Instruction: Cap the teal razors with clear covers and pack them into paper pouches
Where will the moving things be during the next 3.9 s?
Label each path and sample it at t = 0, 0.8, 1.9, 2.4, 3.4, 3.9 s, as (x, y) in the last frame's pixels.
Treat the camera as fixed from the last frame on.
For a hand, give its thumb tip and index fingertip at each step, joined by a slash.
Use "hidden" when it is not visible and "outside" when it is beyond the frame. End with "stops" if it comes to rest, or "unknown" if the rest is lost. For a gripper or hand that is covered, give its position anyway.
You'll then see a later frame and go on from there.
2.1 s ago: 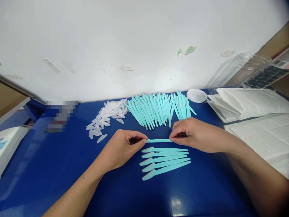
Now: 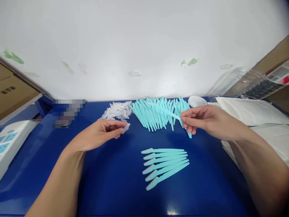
teal razor: (167, 112) (159, 133) (163, 147) stops
clear razor cover: (126, 127) (140, 133) (147, 147) stops
left hand: (125, 130)/(128, 127) (141, 132)/(142, 135) (151, 150)/(152, 147) (153, 158)/(154, 144) (122, 118)/(118, 120) (106, 129)/(107, 126)
right hand: (181, 123)/(180, 125) (176, 135)/(174, 138) (179, 154)/(180, 152) (179, 157)/(181, 151) (172, 113)/(174, 118) (173, 111)/(174, 111)

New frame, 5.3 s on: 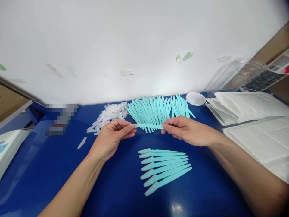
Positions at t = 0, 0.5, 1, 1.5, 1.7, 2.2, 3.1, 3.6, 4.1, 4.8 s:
teal razor: (153, 126) (161, 147) (160, 148) (160, 147) (160, 147) (163, 150) (161, 152) stops
teal razor: hidden hidden hidden hidden hidden hidden (162, 112) (159, 124) (157, 125) (156, 126)
clear razor cover: (135, 125) (145, 144) (144, 147) (144, 146) (144, 146) (144, 148) (145, 151) stops
clear razor cover: hidden hidden hidden hidden hidden hidden (104, 139) (127, 125) (129, 123) (136, 127)
left hand: (135, 126)/(132, 126) (145, 142)/(146, 144) (150, 156)/(150, 147) (151, 155)/(150, 143) (151, 156)/(152, 143) (160, 169)/(165, 161) (105, 140)/(103, 141) (126, 126)/(124, 125) (128, 122)/(128, 123) (135, 124)/(134, 128)
right hand: (161, 128)/(163, 137) (164, 140)/(167, 147) (166, 154)/(165, 146) (167, 158)/(165, 145) (166, 151)/(166, 146) (171, 116)/(175, 120) (170, 119)/(170, 120) (159, 125)/(157, 125) (157, 126)/(155, 126) (156, 128)/(154, 127)

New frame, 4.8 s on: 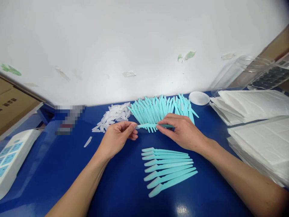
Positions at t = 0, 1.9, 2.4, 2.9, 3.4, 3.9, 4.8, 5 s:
teal razor: (165, 154) (165, 154) (165, 154) (165, 154) (165, 154) (165, 154) (161, 152) (142, 142)
teal razor: (164, 151) (164, 151) (164, 151) (164, 151) (164, 151) (136, 139) hidden hidden
teal razor: (158, 126) hidden (161, 154) (134, 148) hidden hidden hidden hidden
clear razor cover: (148, 154) (148, 154) (148, 154) (148, 154) (148, 154) (148, 154) (145, 151) (123, 149)
clear razor cover: (148, 150) (148, 150) (148, 150) (148, 150) (148, 150) (112, 146) hidden hidden
clear razor cover: (139, 127) hidden (145, 153) (106, 155) hidden hidden hidden hidden
white paper pouch: (266, 143) (236, 153) (213, 144) (212, 144) (194, 141) (206, 138) (199, 138) (201, 139)
left hand: (137, 123)/(136, 128) (195, 156)/(185, 129) (144, 165)/(147, 154) (104, 165)/(110, 157) (148, 147)/(152, 137) (113, 150)/(114, 149) (145, 155)/(147, 152) (124, 154)/(125, 152)

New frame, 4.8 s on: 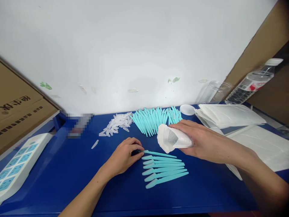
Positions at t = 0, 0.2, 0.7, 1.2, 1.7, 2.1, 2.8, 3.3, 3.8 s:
teal razor: (163, 165) (163, 165) (163, 165) (163, 165) (163, 165) (163, 165) (163, 165) (127, 148) hidden
teal razor: (161, 159) (161, 159) (161, 159) (128, 153) hidden hidden hidden hidden hidden
teal razor: (158, 154) (142, 143) hidden hidden hidden hidden hidden hidden hidden
clear razor cover: (144, 151) (127, 147) hidden hidden hidden hidden hidden hidden hidden
white paper pouch: (185, 139) (187, 140) (177, 144) (177, 143) (177, 143) (179, 143) stops
left hand: (144, 153)/(146, 152) (128, 150)/(129, 149) (145, 151)/(148, 149) (113, 157)/(114, 157) (143, 147)/(146, 146) (147, 159)/(148, 162) (147, 157)/(149, 154) (114, 153)/(113, 150) (147, 172)/(150, 168)
right hand: (182, 147)/(168, 133) (184, 148)/(170, 134) (170, 152)/(156, 137) (166, 150)/(154, 134) (167, 152)/(155, 136) (169, 150)/(157, 134) (168, 153)/(156, 136) stops

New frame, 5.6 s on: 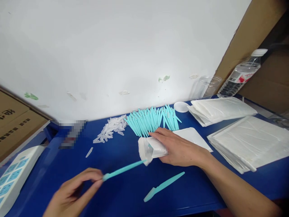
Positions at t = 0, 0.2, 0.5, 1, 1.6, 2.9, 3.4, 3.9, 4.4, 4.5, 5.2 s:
teal razor: (165, 184) (165, 184) (165, 184) (112, 171) hidden hidden hidden hidden hidden hidden hidden
teal razor: (123, 170) (139, 152) hidden hidden hidden hidden hidden hidden hidden hidden hidden
teal razor: hidden hidden hidden hidden hidden hidden hidden hidden hidden (166, 113) (155, 148)
white paper pouch: (173, 146) (171, 147) (171, 145) (170, 147) (147, 130) (221, 107) stops
left hand: (102, 181)/(101, 181) (124, 165)/(126, 162) (145, 182)/(144, 171) (102, 183)/(105, 176) (147, 140)/(132, 107) (126, 138)/(126, 134) (108, 136)/(108, 138) (107, 135)/(106, 138) (107, 136)/(107, 138) (110, 136)/(112, 137) (129, 142)/(131, 144)
right hand: (163, 156)/(148, 138) (163, 158)/(146, 137) (163, 157)/(146, 132) (163, 159)/(145, 134) (139, 160)/(161, 101) (224, 107)/(216, 94) (173, 126)/(174, 125) (164, 119)/(167, 120) (166, 115)/(167, 116) (166, 114)/(166, 116) (150, 147)/(155, 154)

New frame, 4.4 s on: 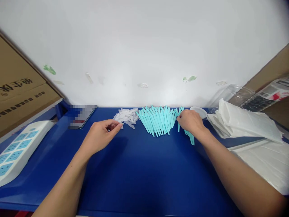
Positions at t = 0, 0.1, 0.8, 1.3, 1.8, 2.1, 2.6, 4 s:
teal razor: hidden (182, 115) (167, 149) (165, 151) (164, 158) stops
teal razor: hidden hidden hidden hidden hidden hidden (175, 120) (166, 147)
clear razor cover: hidden hidden (143, 138) (151, 150) (150, 157) stops
left hand: (122, 126)/(120, 128) (124, 127)/(124, 127) (142, 136)/(142, 139) (152, 147)/(154, 153) (154, 156)/(157, 158) (156, 153)/(157, 153) (132, 129)/(134, 127) (158, 145)/(159, 148)
right hand: (182, 117)/(181, 119) (183, 115)/(182, 118) (164, 146)/(167, 154) (164, 148)/(165, 156) (162, 155)/(161, 158) (168, 127)/(172, 133) (173, 116)/(172, 119) (163, 147)/(169, 155)

